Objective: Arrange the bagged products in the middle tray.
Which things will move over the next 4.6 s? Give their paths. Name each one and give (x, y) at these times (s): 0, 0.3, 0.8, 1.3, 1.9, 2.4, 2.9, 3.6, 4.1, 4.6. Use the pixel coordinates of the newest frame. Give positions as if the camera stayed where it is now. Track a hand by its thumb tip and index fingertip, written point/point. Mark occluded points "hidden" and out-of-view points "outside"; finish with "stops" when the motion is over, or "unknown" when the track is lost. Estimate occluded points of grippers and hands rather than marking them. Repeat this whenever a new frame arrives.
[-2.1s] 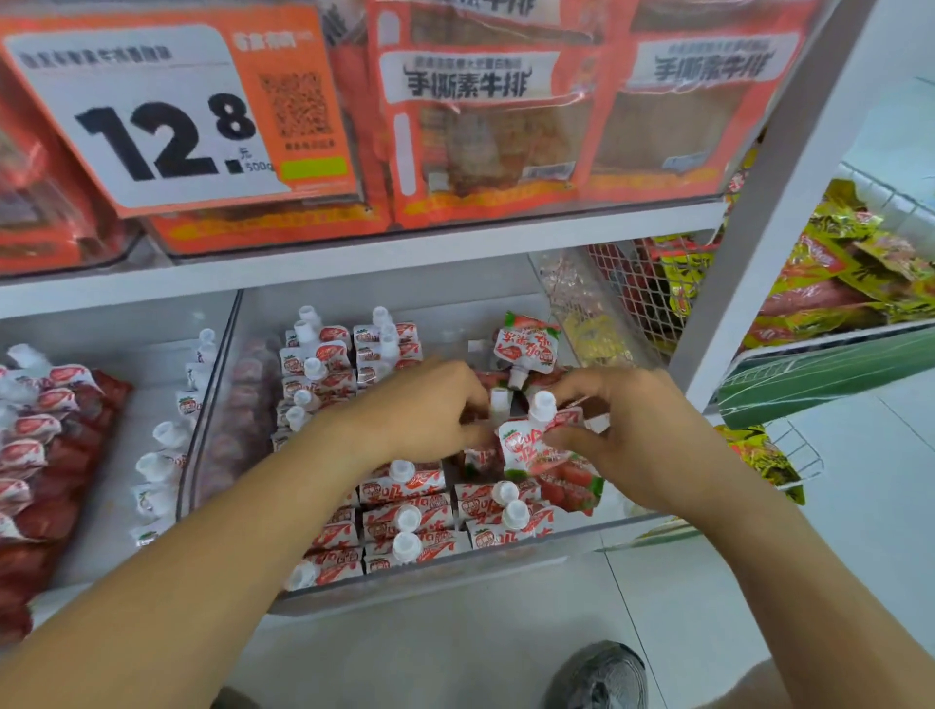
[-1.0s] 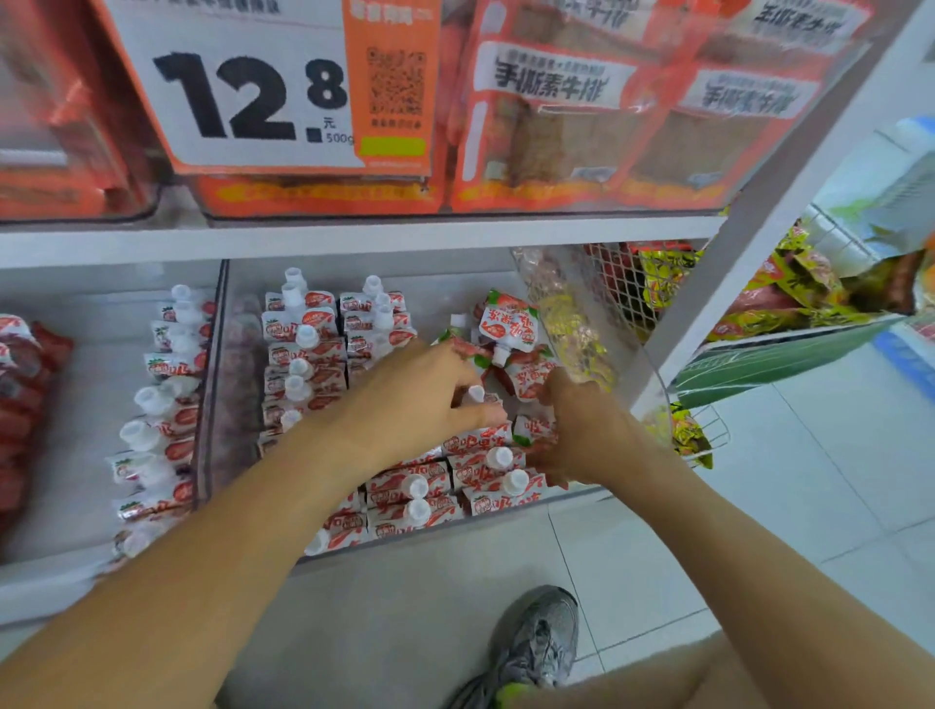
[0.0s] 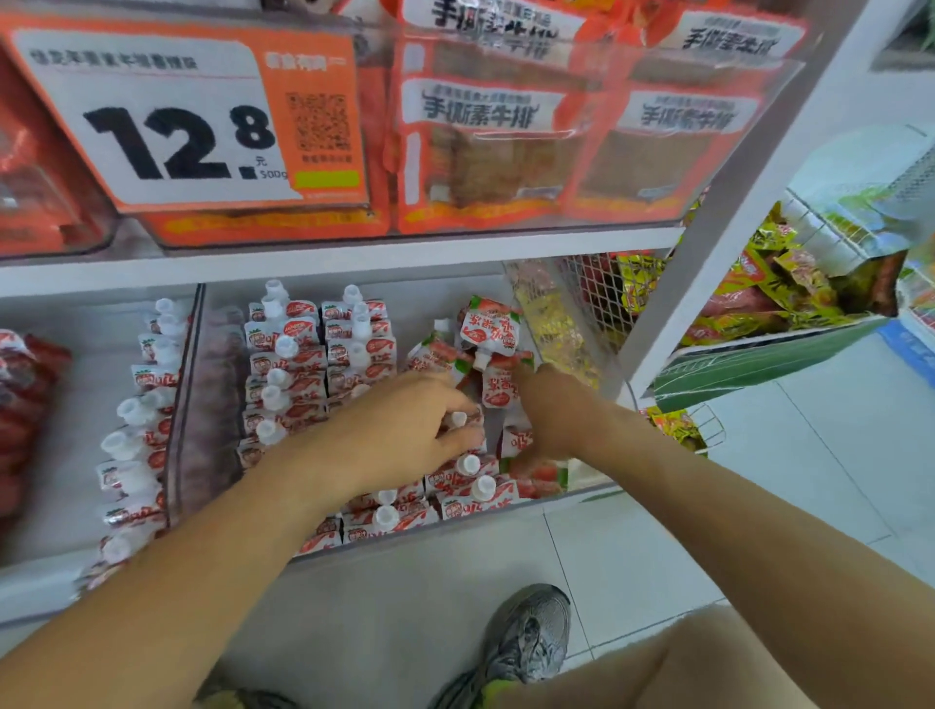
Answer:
red and white spouted pouch: (529, 456) (533, 450) (465, 384) (450, 418) stops
red and white spouted pouch: (491, 326) (491, 326) (491, 326) (491, 326) (449, 343) (460, 342) (435, 372) (446, 395) stops
red and white spouted pouch: (438, 360) (438, 360) (438, 360) (438, 360) hidden hidden hidden (453, 309) (437, 361) (439, 366)
left hand: (484, 426)/(465, 422) (487, 431)/(474, 414) (470, 392)/(469, 338) (422, 405)/(439, 379) (441, 402)/(440, 377) (440, 392)/(451, 389) (441, 376)/(445, 343) (439, 365)/(439, 364) (426, 341)/(417, 308) (440, 355)/(452, 325)
right hand: (510, 480)/(515, 387) (524, 471)/(516, 400) (460, 392)/(449, 365) (443, 324)/(434, 303) (444, 354)/(437, 326) (458, 353)/(474, 329) (449, 369)/(442, 365) (460, 318)/(438, 293) (411, 341)/(404, 334) (479, 316)/(459, 285)

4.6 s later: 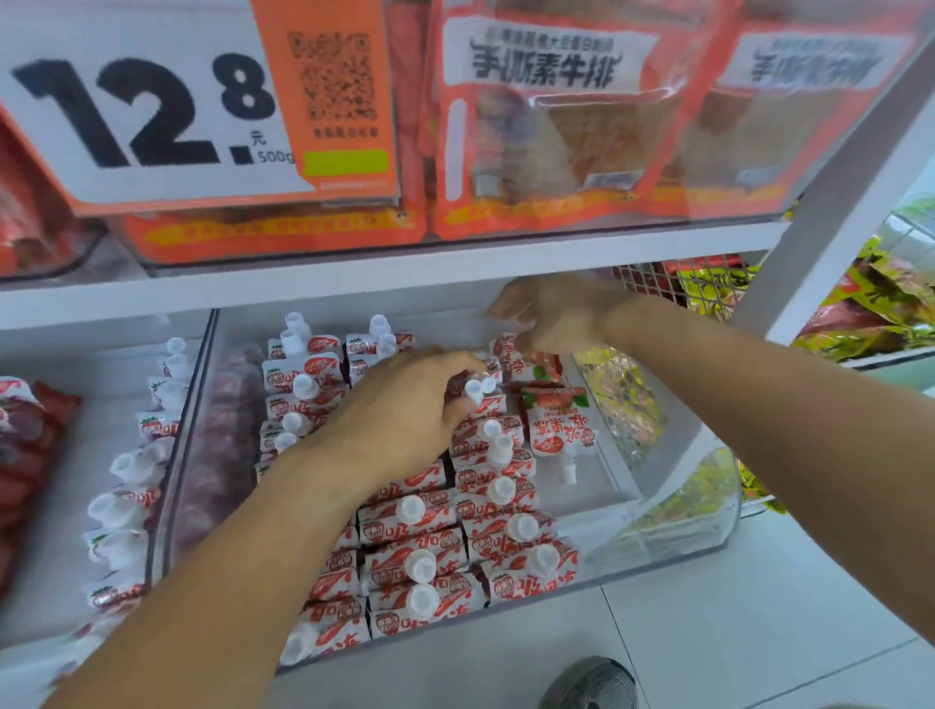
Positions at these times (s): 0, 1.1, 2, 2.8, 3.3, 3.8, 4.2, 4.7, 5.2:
red and white spouted pouch: (526, 360) (485, 359) (515, 353) (461, 366) (462, 379) (467, 379) stops
red and white spouted pouch: (560, 422) (560, 422) (560, 422) (560, 422) (563, 458) (555, 351) (514, 343) (473, 316) (462, 342)
left hand: (480, 392)/(492, 356) (496, 391)/(504, 327) (488, 404)/(488, 382) (482, 405)/(460, 330) (488, 400)/(476, 349) (487, 340)/(472, 322) (476, 337)/(471, 319) (477, 410)/(473, 394) (464, 396)/(452, 361)
right hand: (521, 346)/(495, 313) (506, 384)/(466, 341) (533, 397)/(507, 325) (468, 356)/(455, 342) (550, 476)/(526, 402) (535, 359)/(561, 300) (501, 354)/(521, 326) (472, 333)/(483, 312) (492, 342)/(469, 327)

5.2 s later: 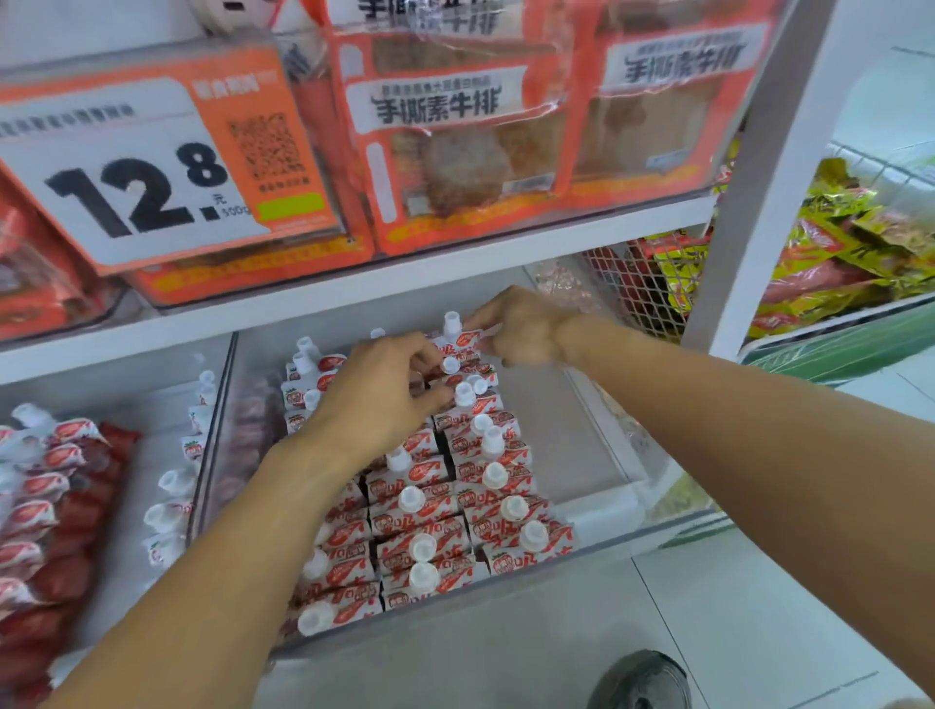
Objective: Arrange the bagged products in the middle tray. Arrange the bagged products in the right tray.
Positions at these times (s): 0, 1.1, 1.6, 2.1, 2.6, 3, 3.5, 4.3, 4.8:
clear plastic tray: (427, 453) (427, 453) (427, 453) (427, 453) (427, 453) (427, 453) (448, 440) stops
red and white spouted pouch: (494, 484) (494, 484) (494, 484) (494, 484) (522, 472) (543, 463) (567, 453) (595, 454) (595, 454)
red and white spouted pouch: (489, 459) (489, 459) (489, 459) (489, 459) (514, 447) (533, 438) (555, 428) (582, 429) (582, 429)
red and white spouted pouch: (482, 433) (482, 433) (482, 433) (482, 433) (482, 433) (482, 433) (482, 433) (482, 433) (569, 414)
red and white spouted pouch: (465, 377) (465, 382) (465, 382) (465, 382) (465, 382) (465, 382) (465, 382) (483, 389) (482, 378)
red and white spouted pouch: (529, 548) (529, 548) (529, 548) (529, 548) (529, 548) (557, 534) (579, 525) (638, 512) (638, 512)
red and white spouted pouch: (508, 517) (508, 517) (508, 517) (508, 517) (527, 509) (542, 502) (565, 495) (616, 485) (616, 485)
left hand: (457, 394)/(444, 364) (449, 350)/(448, 332) (440, 357)/(457, 306) (447, 362)/(439, 320) (552, 509)/(512, 499) (562, 457)/(536, 450) (600, 426)/(573, 431) (497, 424)/(451, 355) (483, 426)/(468, 323)
right hand: (485, 344)/(464, 332) (490, 331)/(481, 353) (475, 378)/(483, 368) (508, 431)/(533, 388) (534, 503)/(540, 443) (607, 442)/(606, 401) (670, 453)/(663, 410) (673, 370)/(672, 353) (543, 383)/(556, 394)

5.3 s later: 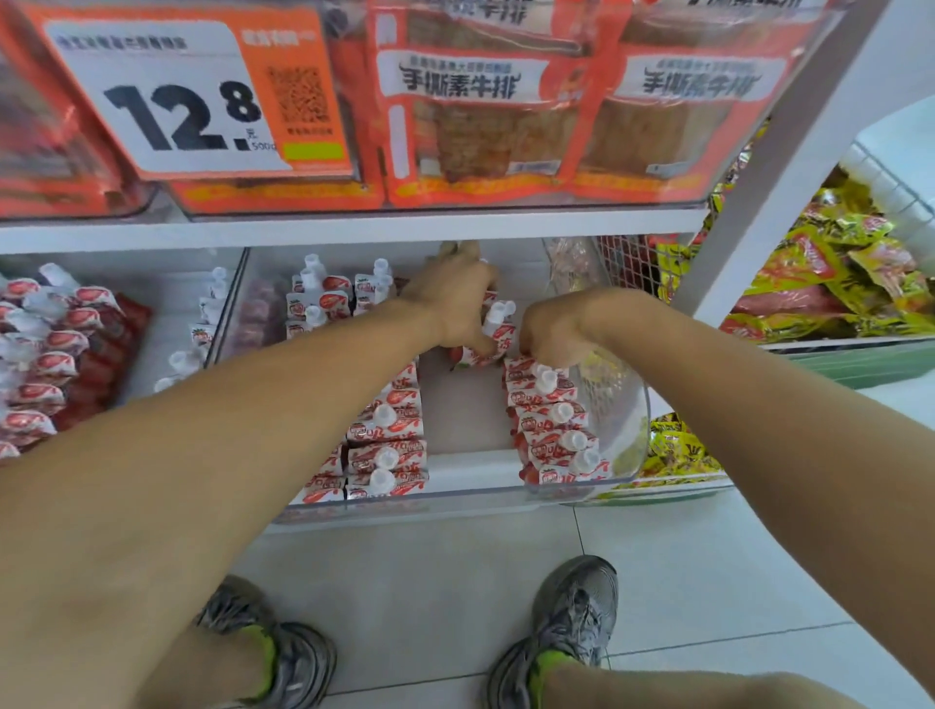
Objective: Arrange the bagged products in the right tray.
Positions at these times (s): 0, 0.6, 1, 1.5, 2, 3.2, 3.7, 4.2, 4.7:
clear plastic tray: (421, 373) (421, 373) (421, 373) (418, 375) (421, 375) (432, 374) (435, 377) (437, 370) (454, 377)
red and white spouted pouch: (535, 373) (529, 372) (536, 369) (559, 365) (559, 365) (559, 365) (559, 365) (559, 365) hidden
red and white spouted pouch: (486, 342) (478, 349) (508, 340) (505, 344) (546, 341) (573, 339) (573, 339) (573, 339) hidden
red and white spouted pouch: (477, 324) (483, 322) (509, 317) (511, 318) (552, 317) (567, 315) (567, 315) (567, 315) hidden
red and white spouted pouch: (462, 291) (469, 293) (494, 290) (499, 285) (547, 284) (569, 286) (564, 284) (548, 278) (548, 278)
red and white spouted pouch: (570, 469) (570, 469) (570, 469) (570, 469) (570, 469) (596, 460) (592, 464) (592, 464) hidden
red and white spouted pouch: (560, 443) (560, 443) (560, 443) (560, 443) (560, 443) (591, 435) (587, 439) (587, 439) hidden
row of red and white spouted pouches: (386, 389) (386, 389) (386, 389) (386, 389) (386, 389) (386, 389) (386, 389) (386, 389) (416, 369)
left hand: (492, 356)/(486, 292) (471, 370)/(476, 290) (496, 358)/(500, 292) (512, 274)/(491, 287) (561, 274)/(518, 264) (566, 462)/(575, 432) (557, 275)/(542, 287) (493, 308)/(489, 284) (438, 462)/(423, 398)
right hand: (540, 344)/(546, 361) (544, 336)/(516, 357) (558, 338)/(561, 350) (614, 362)/(627, 325) (613, 368)/(618, 328) (634, 430)/(622, 414) (644, 445)/(617, 416) (644, 444)/(629, 419) (435, 449)/(428, 389)

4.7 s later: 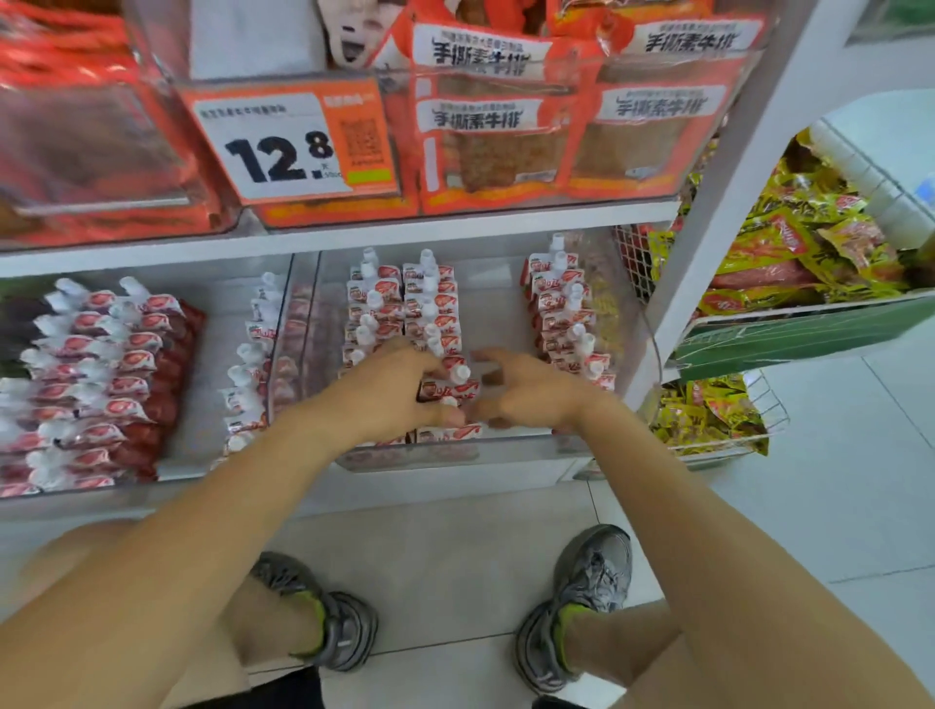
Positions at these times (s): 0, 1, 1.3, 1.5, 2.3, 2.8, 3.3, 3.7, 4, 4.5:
row of red and white spouted pouches: (441, 351) (454, 351) (469, 348) stops
left hand: (467, 423)/(450, 374) (471, 349)/(429, 336) (467, 336)/(451, 317) (471, 337)/(464, 319) (456, 303)/(443, 294) (461, 302)/(421, 276) (451, 286)/(440, 268) (459, 281)/(457, 270) (461, 274)/(457, 265) (471, 321)/(469, 328)
right hand: (463, 414)/(454, 366) (479, 352)/(483, 325) (488, 351)/(481, 336) (486, 353)/(471, 351) (478, 320)/(469, 297) (478, 319)/(464, 301) (491, 298)/(485, 284) (479, 279)/(491, 262) (483, 277)/(497, 262) (483, 318)/(475, 308)

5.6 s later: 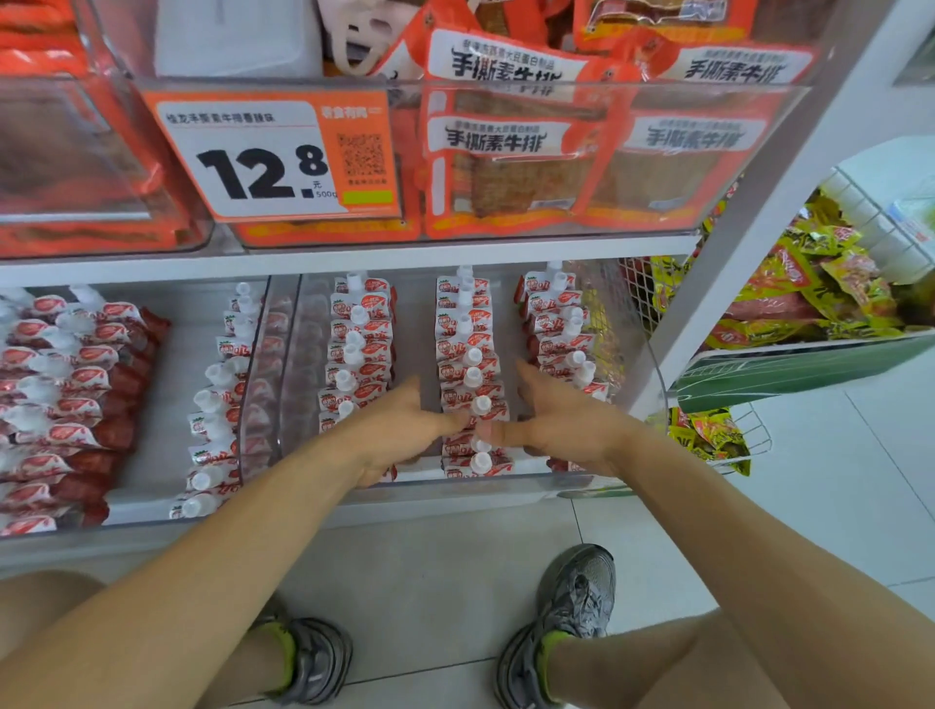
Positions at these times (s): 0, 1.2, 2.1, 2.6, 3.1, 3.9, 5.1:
row of red and white spouted pouches: (470, 374) (473, 380) (473, 374) (470, 373) (451, 357) stops
left hand: (480, 414)/(470, 389) (450, 298)/(447, 294) (479, 362)/(477, 358) (493, 420)/(499, 417) (318, 397)/(310, 352) (306, 469)/(287, 413) (303, 464)/(288, 405)
right hand: (469, 427)/(474, 372) (475, 296)/(484, 282) (478, 348)/(484, 355) (473, 404)/(475, 432) (429, 349)/(428, 324) (360, 292)/(372, 287) (315, 352)/(324, 374)

